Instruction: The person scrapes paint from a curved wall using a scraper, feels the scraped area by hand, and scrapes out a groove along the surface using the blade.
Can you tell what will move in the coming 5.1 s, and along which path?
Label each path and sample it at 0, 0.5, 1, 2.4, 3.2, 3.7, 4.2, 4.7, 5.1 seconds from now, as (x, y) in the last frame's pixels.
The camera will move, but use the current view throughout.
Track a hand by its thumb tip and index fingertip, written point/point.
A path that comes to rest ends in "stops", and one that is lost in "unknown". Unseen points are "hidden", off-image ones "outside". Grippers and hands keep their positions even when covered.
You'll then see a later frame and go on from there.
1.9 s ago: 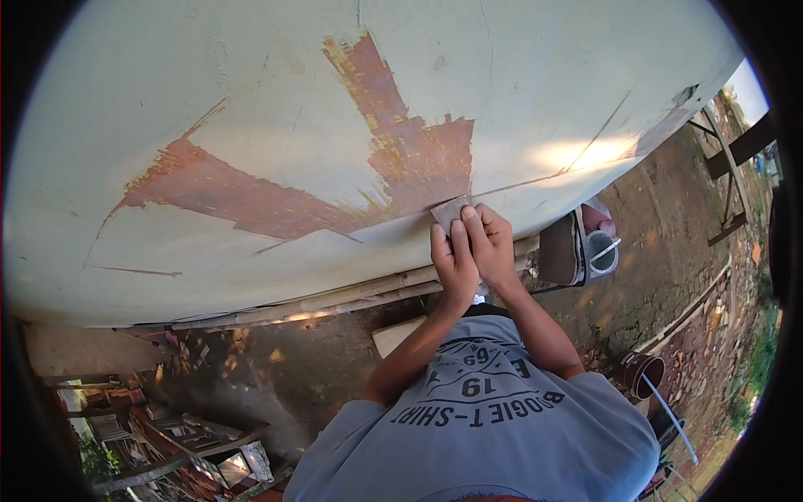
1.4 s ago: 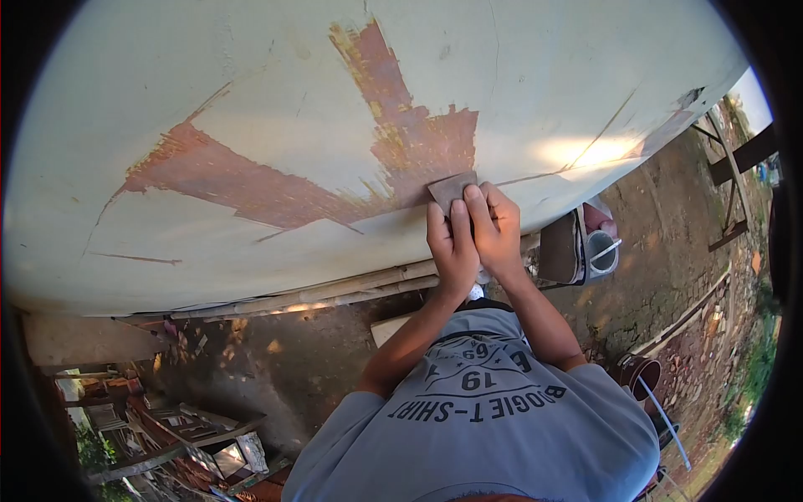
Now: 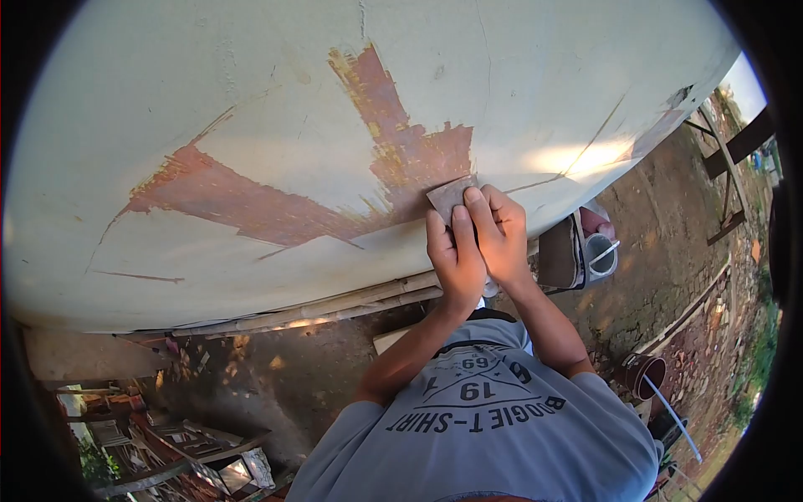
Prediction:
metal paint scraper with white handle: (455, 201) (454, 203) (454, 187) (452, 200) (451, 162) (453, 186) (455, 172) (450, 162) (454, 176)
left hand: (462, 208)/(464, 220) (458, 212)/(463, 222) (460, 204)/(464, 217) (455, 209)/(461, 220) (455, 180)/(463, 196) (460, 192)/(461, 207) (462, 186)/(464, 207) stops
right hand: (471, 190)/(475, 219) (468, 196)/(473, 223) (472, 182)/(473, 212) (464, 194)/(470, 221) (472, 156)/(477, 194) (472, 172)/(476, 204) (476, 168)/(480, 202) (473, 155)/(475, 190) (476, 160)/(478, 195)

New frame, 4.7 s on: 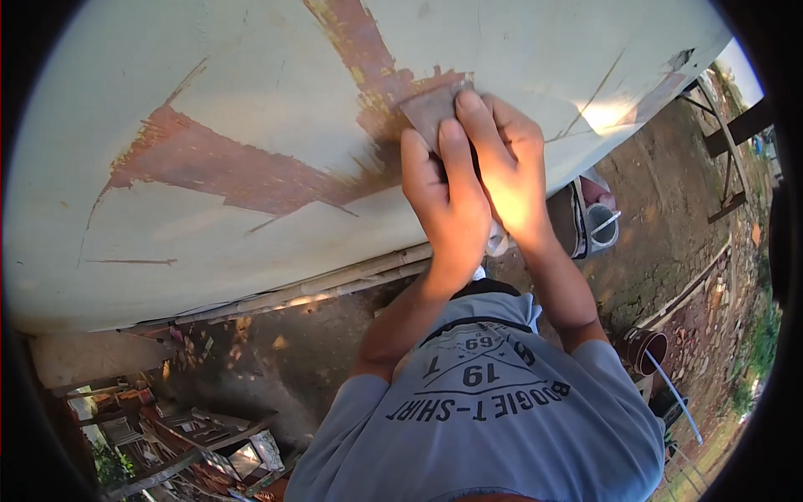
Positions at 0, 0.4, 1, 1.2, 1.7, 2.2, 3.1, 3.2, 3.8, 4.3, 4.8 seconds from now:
metal paint scraper with white handle: (442, 112) (447, 127) (446, 131) (448, 177) (445, 159) (445, 154) (445, 135) (444, 132) (443, 122) (441, 124) (444, 140)
left hand: (450, 128)/(458, 152) (452, 133)/(462, 156) (454, 142)/(465, 156) (452, 186)/(461, 193) (447, 169)/(459, 178) (445, 163)/(457, 170) (446, 143)/(458, 157) (445, 141)/(458, 158) (448, 131)/(456, 155) (442, 134)/(456, 151) (444, 142)/(456, 162)
right hand: (466, 104)/(470, 142) (470, 109)/(474, 148) (471, 123)/(469, 157) (462, 171)/(461, 197) (461, 160)/(462, 186) (462, 153)/(465, 182) (465, 130)/(466, 160) (466, 127)/(467, 157) (469, 119)/(470, 154) (464, 121)/(470, 155) (463, 129)/(466, 161)

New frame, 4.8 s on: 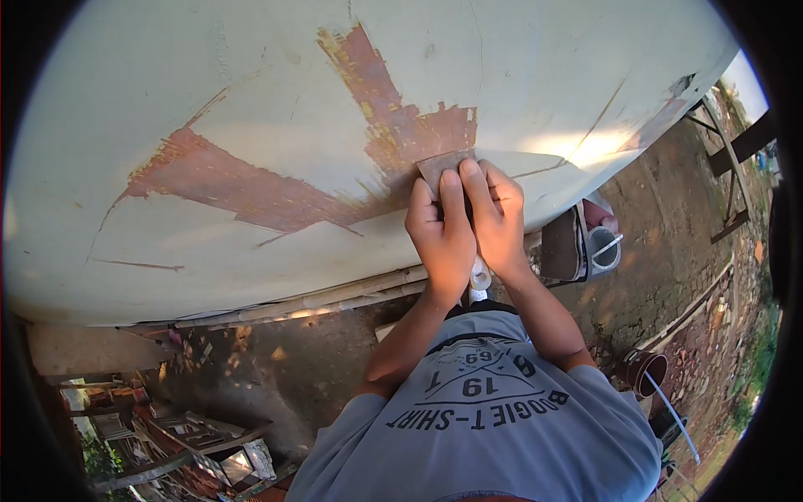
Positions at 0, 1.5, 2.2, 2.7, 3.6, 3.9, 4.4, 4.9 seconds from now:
metal paint scraper with white handle: (447, 169) (442, 153) (446, 172) (449, 154) (529, 310) (534, 319) (496, 256) (437, 231)
left hand: (447, 172)/(457, 190) (441, 156)/(458, 179) (444, 172)/(456, 191) (450, 164)/(464, 186) (481, 224)/(491, 184) (477, 293)/(478, 265) (473, 298)/(474, 273) (447, 243)/(455, 229)
right hand: (465, 159)/(467, 190) (465, 150)/(466, 184) (464, 163)/(464, 190) (471, 154)/(472, 184) (534, 297)/(529, 299) (543, 301)/(537, 308) (493, 272)/(494, 256) (450, 276)/(462, 240)

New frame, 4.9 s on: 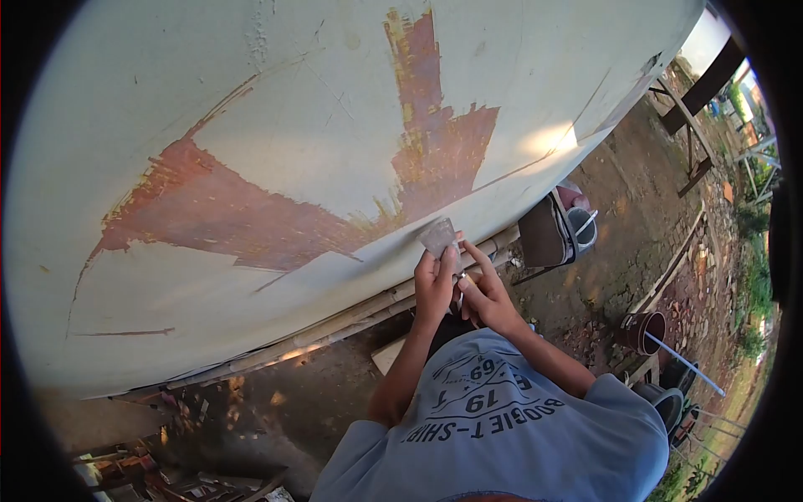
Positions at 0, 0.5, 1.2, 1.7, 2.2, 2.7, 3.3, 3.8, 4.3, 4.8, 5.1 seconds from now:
metal paint scraper with white handle: (440, 241) (462, 226) (463, 213) (467, 215) (465, 211) (465, 212) (462, 207) (465, 208) (467, 210) (461, 208) (459, 215)
left hand: (454, 251)/(457, 235) (473, 223)/(477, 222) (473, 211)/(479, 207) (474, 213)/(480, 208) (476, 210)/(481, 205) (472, 208)/(480, 205) (476, 208)/(482, 207) (477, 204)/(481, 199) (476, 207)/(484, 205) (474, 207)/(480, 204) (472, 211)/(478, 209)
right hand: (464, 283)/(466, 245) (477, 266)/(483, 228) (486, 249)/(484, 217) (492, 249)/(488, 218) (492, 246)/(488, 214) (488, 242)/(486, 210) (490, 252)/(485, 220) (491, 242)/(489, 207) (492, 247)/(490, 213) (488, 250)/(485, 216) (482, 254)/(480, 223)

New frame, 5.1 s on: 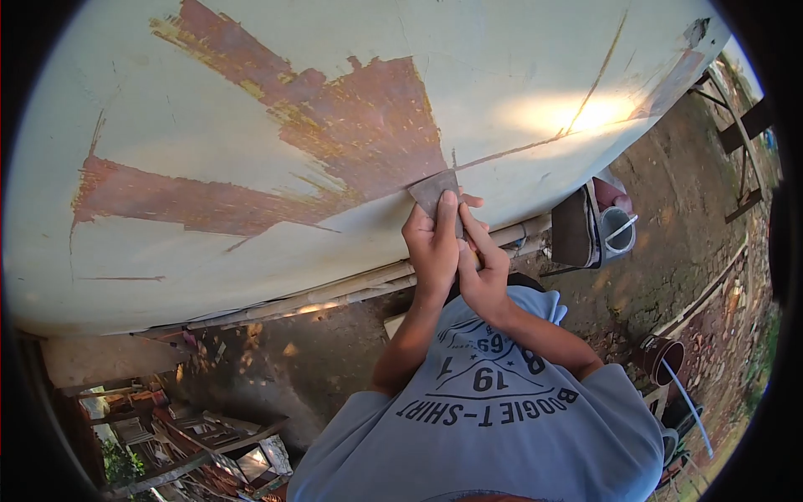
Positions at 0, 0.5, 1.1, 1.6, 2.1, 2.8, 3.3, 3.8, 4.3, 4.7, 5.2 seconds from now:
metal paint scraper with white handle: (437, 196) (434, 182) (433, 193) (433, 182) (433, 186) (430, 173) (432, 187) (433, 189) (428, 180) (429, 193) (430, 173)
left hand: (447, 193)/(460, 192) (447, 191)/(461, 191) (444, 192)/(458, 191) (445, 182)/(460, 185) (447, 180)/(459, 178) (444, 171)/(458, 168) (445, 183)/(459, 183) (445, 185)/(459, 188) (438, 182)/(453, 181) (437, 186)/(453, 187) (446, 186)/(460, 176)

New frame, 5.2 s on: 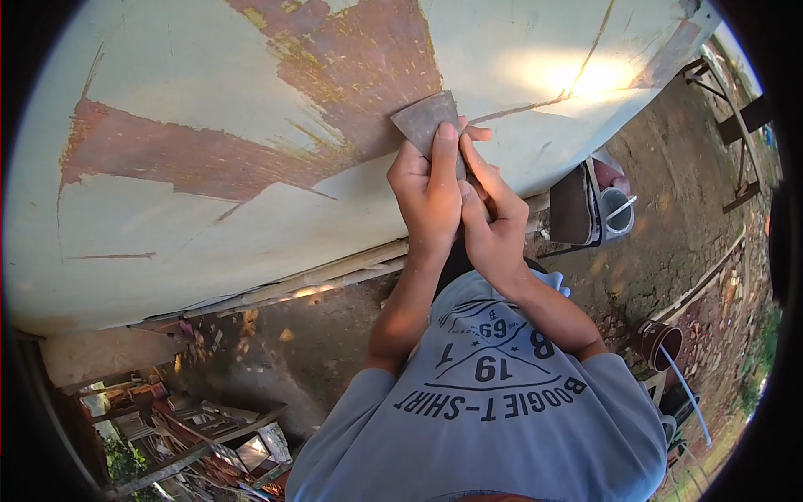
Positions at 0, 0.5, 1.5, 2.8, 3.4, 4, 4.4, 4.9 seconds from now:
metal paint scraper with white handle: (430, 127) (432, 131) (433, 137) (436, 132) (444, 146) (490, 168) (479, 130) (474, 126)
left hand: (448, 137)/(462, 130) (448, 133)/(462, 128) (447, 142)/(465, 137) (451, 131)/(465, 125) (458, 147)/(473, 143) (476, 178)/(488, 171) (480, 172)/(446, 125) (472, 166)/(443, 123)
right hand: (464, 198)/(466, 152) (463, 197)/(465, 151) (470, 205)/(469, 159) (477, 188)/(473, 137) (478, 201)/(477, 158) (496, 179)/(488, 197) (482, 134)/(469, 137) (470, 122)/(459, 133)

